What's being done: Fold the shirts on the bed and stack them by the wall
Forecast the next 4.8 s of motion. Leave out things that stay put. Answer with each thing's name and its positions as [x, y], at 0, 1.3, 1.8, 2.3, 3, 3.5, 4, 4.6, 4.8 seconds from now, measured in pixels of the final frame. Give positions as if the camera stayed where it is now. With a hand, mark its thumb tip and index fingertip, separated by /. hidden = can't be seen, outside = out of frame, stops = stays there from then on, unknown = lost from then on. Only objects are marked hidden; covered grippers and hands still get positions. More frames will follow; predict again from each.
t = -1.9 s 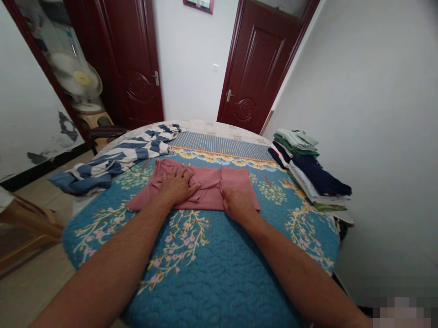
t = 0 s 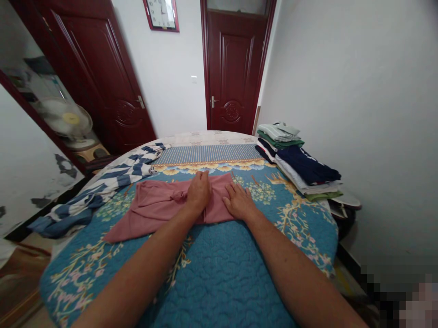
pink shirt: [177, 204] [177, 204] [175, 202] [177, 203] [185, 202] [191, 204] [197, 201] [229, 198] [228, 197]
left hand: [210, 184]/[211, 175] [220, 211]/[210, 192] [221, 197]/[220, 185] [212, 188]/[209, 179] [123, 186]/[126, 185] [118, 190]/[125, 189] [120, 191]/[126, 190] [136, 190]/[139, 192] [140, 190]/[142, 192]
right hand: [223, 198]/[225, 185] [220, 190]/[226, 179] [223, 201]/[231, 187] [229, 197]/[236, 182] [238, 183]/[238, 185] [229, 185]/[231, 190] [237, 184]/[238, 187] [266, 182]/[266, 180] [264, 178]/[262, 171]

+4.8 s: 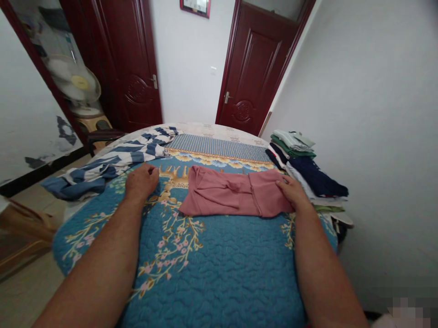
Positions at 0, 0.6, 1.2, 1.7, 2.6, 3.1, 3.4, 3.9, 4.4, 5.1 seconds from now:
pink shirt: [236, 193] [223, 193] [215, 192] [214, 193] [221, 192] [223, 190] [221, 190] [224, 191] [219, 191] [218, 192]
left hand: [156, 169]/[156, 172] [158, 169]/[159, 172] [162, 169]/[163, 172] [166, 170]/[167, 175] [224, 178]/[222, 184] [224, 178]/[226, 168] [229, 205]/[232, 193] [228, 212]/[226, 188] [228, 213]/[221, 186] [229, 213]/[221, 186]
right hand: [277, 181]/[274, 175] [245, 174]/[242, 166] [224, 187]/[223, 185] [220, 196]/[222, 192] [243, 191]/[243, 180] [241, 194]/[245, 181] [245, 210]/[246, 185] [247, 189]/[248, 176] [229, 186]/[238, 178] [236, 171]/[239, 170]

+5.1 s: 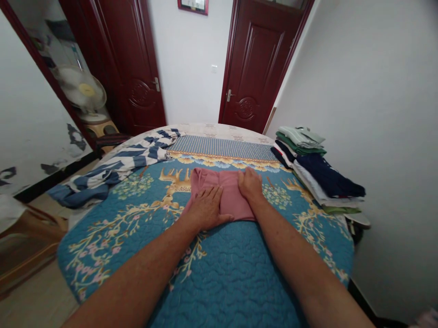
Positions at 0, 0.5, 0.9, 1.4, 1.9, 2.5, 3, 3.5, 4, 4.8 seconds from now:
pink shirt: [222, 194] [222, 194] [222, 194] [222, 194] [221, 192] [222, 195] [225, 195] [237, 195] [241, 194] [213, 192]
left hand: [233, 217]/[225, 189] [234, 218]/[225, 189] [232, 218]/[229, 188] [231, 216]/[226, 191] [230, 217]/[224, 191] [182, 175]/[181, 176] [180, 180]/[182, 180] [181, 179]/[182, 180] [181, 179]/[182, 180] [198, 181]/[198, 173]
right hand: [240, 172]/[243, 170] [237, 188]/[240, 181] [241, 211]/[246, 193] [244, 214]/[250, 197] [238, 203]/[243, 187] [253, 193]/[254, 185] [247, 187]/[248, 192] [259, 186]/[259, 187] [254, 175]/[256, 174] [204, 214]/[203, 202]

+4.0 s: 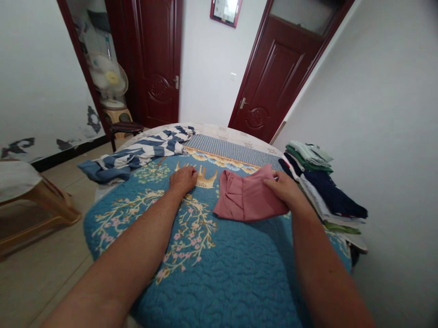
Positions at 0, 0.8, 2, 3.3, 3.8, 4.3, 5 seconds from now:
pink shirt: [250, 196] [225, 190] [228, 194] [225, 196] [229, 194] [234, 185] [229, 195]
left hand: [195, 173]/[195, 175] [211, 178]/[211, 170] [231, 202]/[226, 181] [218, 183]/[217, 178] [241, 212]/[237, 192] [233, 178]/[238, 173] [222, 185]/[218, 178]
right hand: [265, 181]/[267, 180] [217, 208]/[216, 197] [238, 204]/[237, 192] [235, 203]/[241, 188] [241, 193]/[241, 184] [250, 188]/[243, 172] [247, 197]/[244, 202]

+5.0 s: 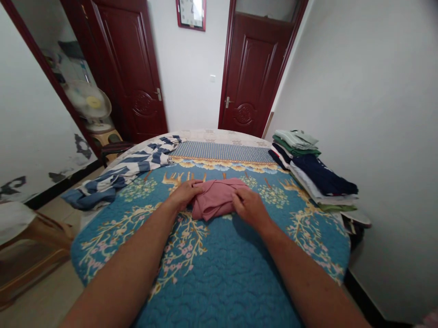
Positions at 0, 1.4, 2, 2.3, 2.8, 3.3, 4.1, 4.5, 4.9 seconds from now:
left hand: [208, 189]/[205, 182] [190, 203]/[194, 200] [201, 199]/[204, 199] [198, 186]/[200, 184] [201, 186]/[204, 187] [209, 199]/[207, 197] [196, 176]/[197, 186] [210, 203]/[211, 186] [198, 203]/[205, 205]
right hand: [234, 196]/[232, 202] [241, 192]/[237, 190] [238, 188]/[236, 180] [238, 186]/[238, 180] [226, 198]/[221, 190] [226, 185]/[220, 184] [229, 181]/[223, 184] [219, 197]/[214, 191] [236, 195]/[230, 193]

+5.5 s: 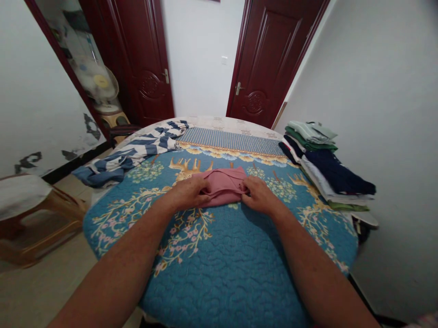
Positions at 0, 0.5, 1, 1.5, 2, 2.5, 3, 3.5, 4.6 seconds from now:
pink shirt: [223, 187] [223, 187] [220, 188] [221, 188] [221, 189] [227, 190] [236, 196] [241, 194] [235, 192]
left hand: [206, 197]/[207, 197] [207, 202]/[206, 201] [204, 176]/[204, 169] [207, 181]/[201, 181] [210, 187]/[208, 173] [228, 204]/[224, 180] [244, 247]/[257, 229] [228, 180]/[234, 169] [216, 181]/[212, 174]
right hand: [246, 194]/[244, 193] [244, 196]/[243, 197] [242, 192]/[244, 197] [241, 190]/[243, 198] [236, 182]/[234, 195] [236, 185]/[239, 175] [244, 188]/[238, 175] [249, 175]/[243, 168] [253, 189]/[250, 184]

